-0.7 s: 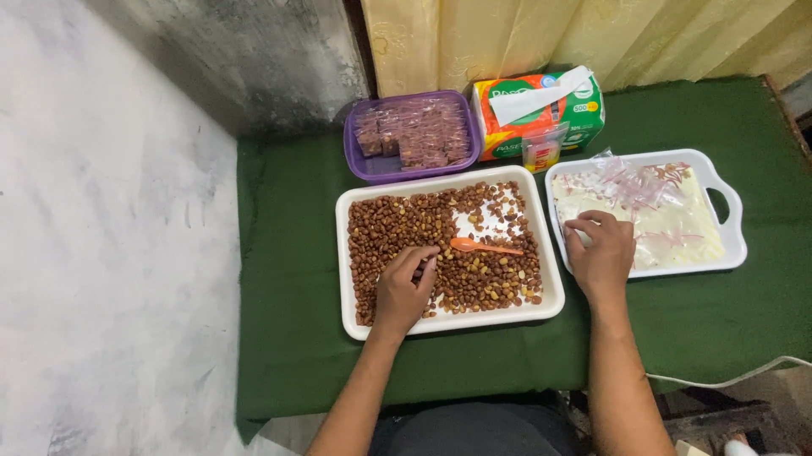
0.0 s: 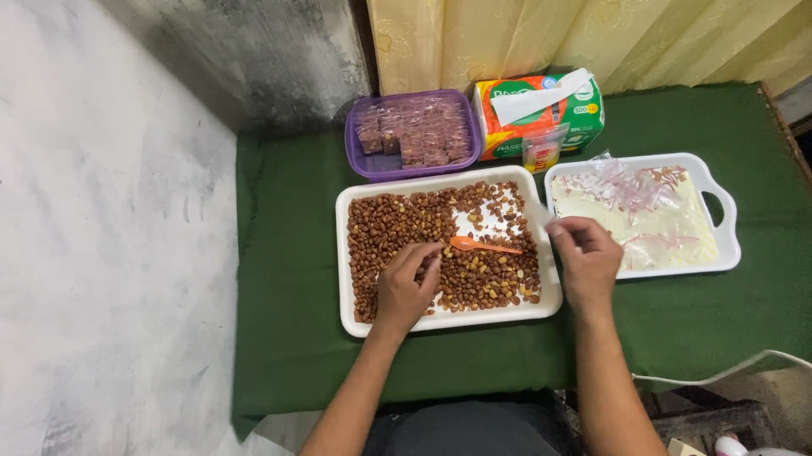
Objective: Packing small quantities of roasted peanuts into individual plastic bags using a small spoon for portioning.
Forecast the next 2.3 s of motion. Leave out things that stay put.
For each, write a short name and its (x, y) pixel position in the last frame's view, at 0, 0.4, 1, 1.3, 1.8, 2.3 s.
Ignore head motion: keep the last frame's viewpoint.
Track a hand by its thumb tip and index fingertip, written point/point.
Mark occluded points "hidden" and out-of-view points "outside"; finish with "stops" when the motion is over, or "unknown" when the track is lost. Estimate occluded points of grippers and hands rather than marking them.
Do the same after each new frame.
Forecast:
small clear plastic zip bag: (540, 218) (478, 257) (469, 263) (470, 264) (470, 259) (474, 257)
left hand: (436, 259)/(441, 244) (483, 278)/(479, 234) (480, 274)/(477, 246) (482, 278)/(480, 245) (453, 264)/(446, 233) (429, 263)/(442, 244)
right hand: (553, 232)/(554, 225) (487, 266)/(495, 251) (476, 272)/(476, 265) (474, 273)/(477, 269) (482, 268)/(484, 268) (485, 265)/(487, 265)

